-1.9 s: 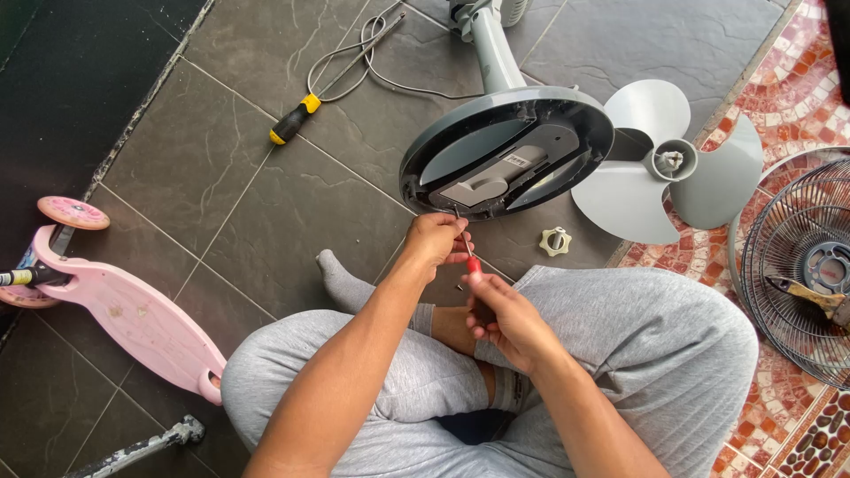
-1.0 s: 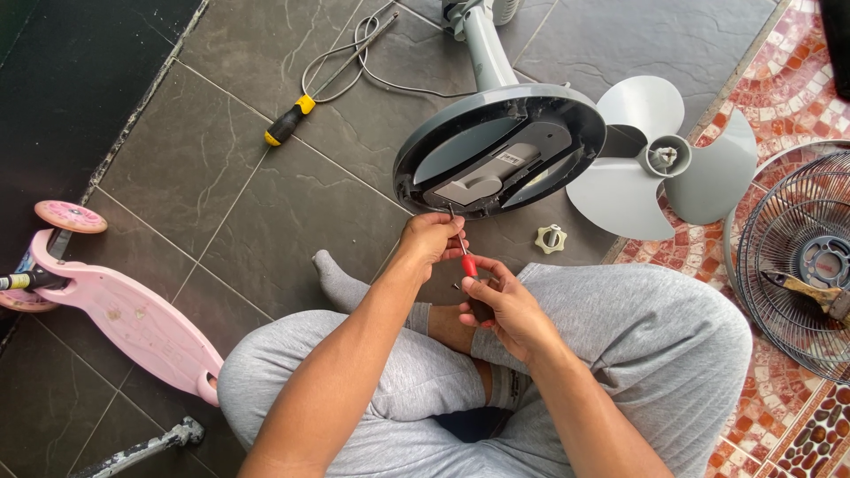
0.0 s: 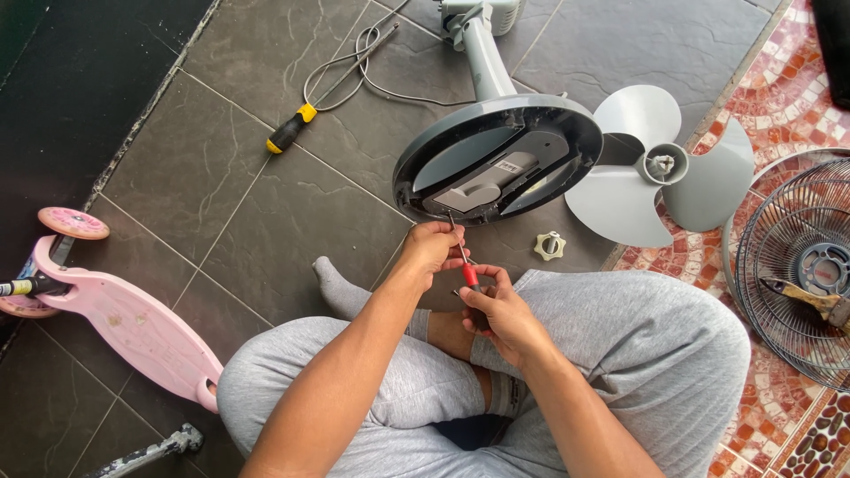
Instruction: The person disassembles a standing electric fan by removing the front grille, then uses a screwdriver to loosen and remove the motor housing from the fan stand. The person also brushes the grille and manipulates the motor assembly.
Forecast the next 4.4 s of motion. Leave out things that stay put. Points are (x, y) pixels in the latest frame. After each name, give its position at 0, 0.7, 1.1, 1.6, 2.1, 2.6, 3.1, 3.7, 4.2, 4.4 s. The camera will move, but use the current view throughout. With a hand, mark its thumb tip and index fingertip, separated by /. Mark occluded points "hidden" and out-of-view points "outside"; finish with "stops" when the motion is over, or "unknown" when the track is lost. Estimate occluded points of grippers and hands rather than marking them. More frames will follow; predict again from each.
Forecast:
red and black screwdriver: (469, 274) (461, 278) (463, 272) (467, 274) (461, 278) (452, 280) (458, 278) (455, 278) (465, 273) (465, 272)
right hand: (462, 288)/(468, 273) (477, 289)/(459, 278) (454, 283)/(462, 271) (469, 286)/(469, 275) (473, 285)/(459, 275) (464, 285)/(451, 279) (448, 287)/(450, 286) (469, 287)/(456, 278) (475, 279)/(457, 277) (465, 279)/(459, 271)

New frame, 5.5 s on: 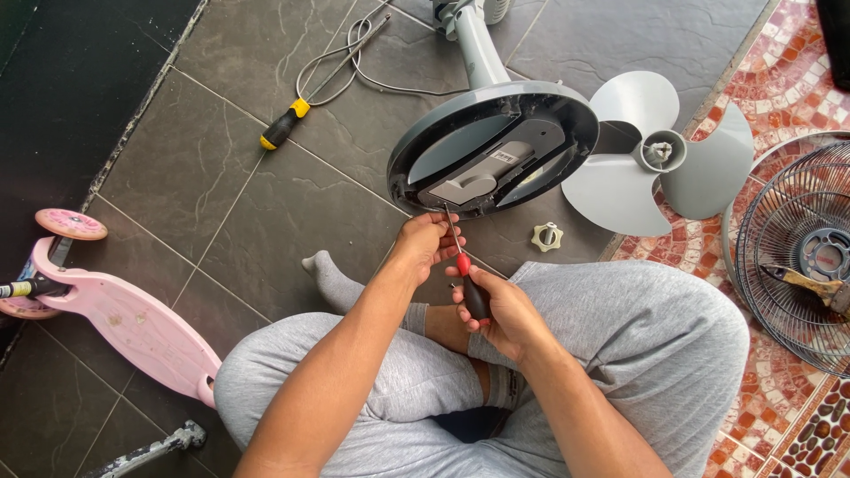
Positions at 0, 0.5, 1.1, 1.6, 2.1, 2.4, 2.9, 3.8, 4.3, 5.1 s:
red and black screwdriver: (462, 264) (457, 268) (452, 265) (452, 266) (453, 266) (450, 267) (457, 266) (460, 278) (511, 257) (507, 254)
left hand: (445, 219)/(456, 218) (451, 225)/(459, 220) (442, 221)/(456, 220) (447, 226)/(455, 226) (448, 219)/(450, 218) (445, 220)/(453, 219) (448, 221)/(456, 219) (458, 229)/(462, 231) (443, 207)/(442, 219) (454, 267)/(441, 261)
right hand: (478, 270)/(452, 276) (473, 278)/(447, 282) (457, 274)/(435, 281) (460, 275)/(447, 279) (452, 275)/(434, 279) (463, 278)/(449, 282) (454, 279)/(451, 277) (451, 284)/(447, 283) (495, 262)/(495, 252) (490, 258)/(489, 245)

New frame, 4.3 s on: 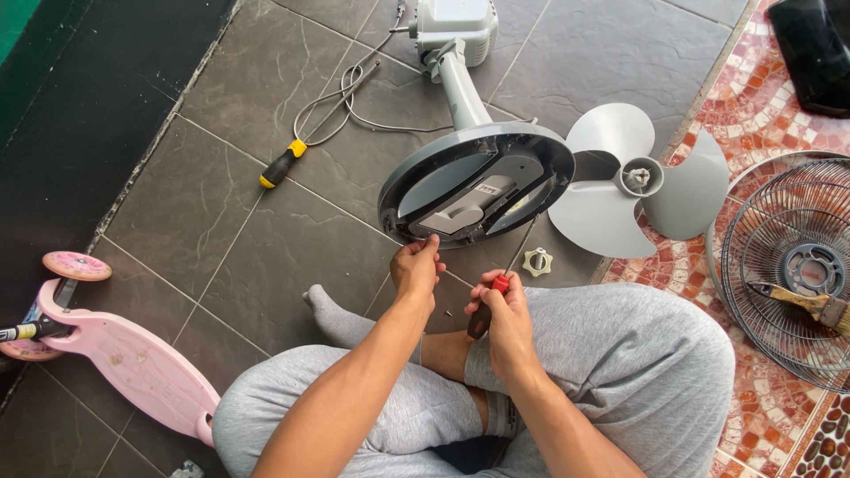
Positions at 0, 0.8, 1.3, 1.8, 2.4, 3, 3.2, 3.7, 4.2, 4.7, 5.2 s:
red and black screwdriver: (501, 283) (497, 281) (463, 277) (427, 257) (425, 246) (381, 218) (379, 224) (394, 235) (395, 235) (405, 251) (377, 254)
round dark grey fan base: (475, 186) (475, 186) (475, 186) (476, 191) (476, 187) (483, 184) (487, 186) (492, 189) (513, 193) (581, 267) (518, 206)
left hand: (436, 236)/(435, 248) (449, 293)/(436, 288) (475, 287)/(461, 280) (438, 255)/(439, 252) (433, 244)/(433, 229) (412, 207)/(389, 188) (404, 202)/(391, 191) (424, 215)/(407, 199) (429, 221)/(418, 193) (435, 245)/(430, 245) (410, 237)/(411, 224)
right hand: (485, 288)/(485, 278) (481, 285)/(480, 272) (453, 289)/(461, 263) (469, 233)/(486, 206) (483, 220)/(501, 208) (505, 195)/(518, 199) (510, 197)/(521, 201) (504, 191)/(524, 204) (524, 200)/(541, 208) (572, 233)/(576, 231) (552, 245)/(536, 208)

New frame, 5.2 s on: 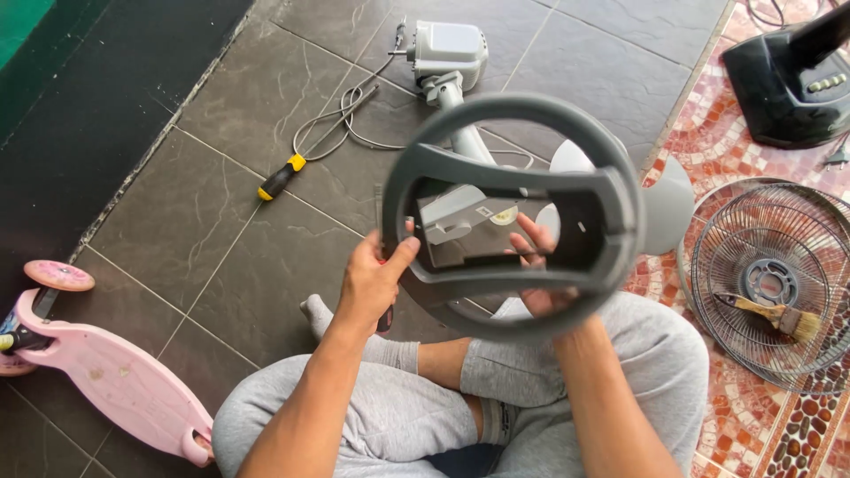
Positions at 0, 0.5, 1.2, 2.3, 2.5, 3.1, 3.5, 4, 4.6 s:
red and black screwdriver: (381, 259) (350, 246) (340, 228) (304, 247) (317, 240) (347, 272) (370, 286) (516, 214) (720, 114)
round dark grey fan base: (511, 216) (453, 175) (470, 253) (431, 279) (432, 263) (428, 217) (477, 262) (561, 191) (807, 63)
wooden-handled paintbrush: (776, 313) (776, 313) (776, 313) (776, 313) (776, 313) (776, 313) (771, 312) (757, 241) (821, 211)
left hand: (414, 242)/(412, 232) (390, 224)/(370, 215) (383, 238)/(370, 213) (363, 233)/(338, 201) (335, 227)/(361, 201) (373, 274)/(396, 243) (387, 308)/(426, 272) (523, 243)/(538, 210) (788, 108)/(782, 103)
right hand: (540, 253)/(525, 221) (530, 248)/(538, 217) (556, 240)/(547, 225) (537, 239)/(537, 214) (528, 235)/(530, 211) (715, 254)/(709, 240) (733, 293)/(752, 301) (751, 289)/(766, 274) (824, 240)/(805, 231)

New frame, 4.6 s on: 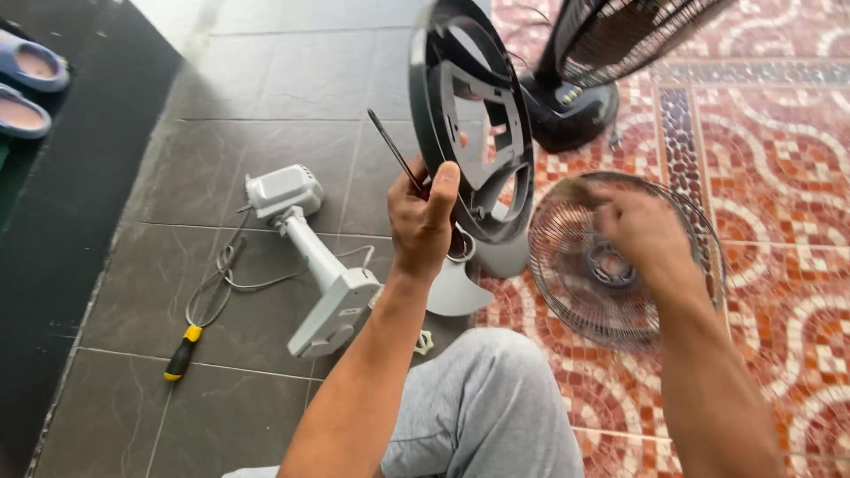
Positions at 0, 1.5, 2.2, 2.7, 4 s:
red and black screwdriver: (420, 186) hidden (392, 241) (382, 225) hidden
round dark grey fan base: (474, 119) (464, 191) (450, 194) (437, 203) (348, 217)
wooden-handled paintbrush: (584, 195) (492, 131) (526, 132) (453, 218) (556, 281)
left hand: (451, 168)/(463, 158) (433, 234)/(441, 214) (423, 235)/(432, 219) (412, 213)/(422, 220) (378, 295)/(368, 263)
right hand: (604, 214)/(597, 209) (548, 169)/(544, 154) (531, 145)/(537, 132) (500, 242)/(476, 222) (552, 317)/(555, 302)

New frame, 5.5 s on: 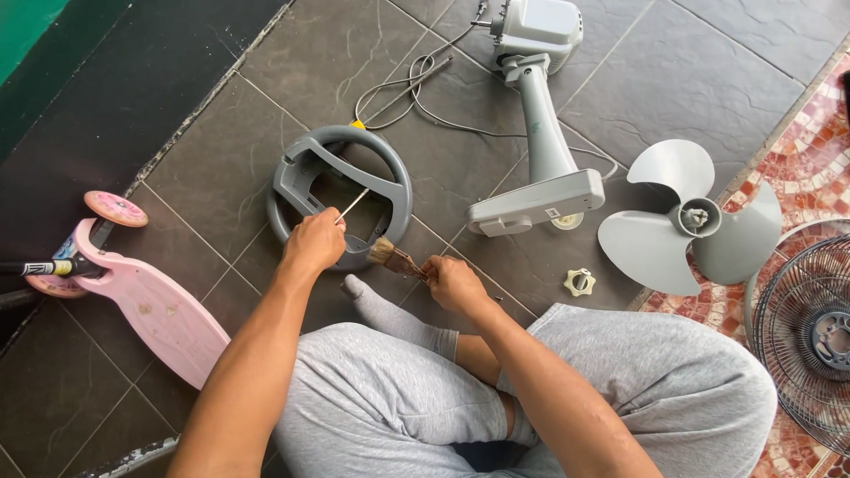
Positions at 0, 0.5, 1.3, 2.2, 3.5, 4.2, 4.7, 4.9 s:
red and black screwdriver: (344, 214) (367, 229) (408, 257) stops
light grey fan stand with motor: (541, 122) (541, 122) (535, 120) (504, 130) (428, 160) (464, 190) (476, 193) (482, 204)
left hand: (340, 226)/(338, 228) (386, 256)/(379, 256) (441, 208)/(437, 202) (525, 94)/(508, 88) (440, 108)/(447, 120) (512, 190)/(492, 161) (538, 208)/(524, 187) (542, 222)/(532, 199)
right hand: (432, 276)/(426, 269) (472, 263)/(465, 243) (603, 205)/(589, 161) (585, 185)/(574, 182) (557, 187)/(531, 186) (524, 217)/(516, 203) (533, 200)/(539, 175) (529, 207)/(537, 191)

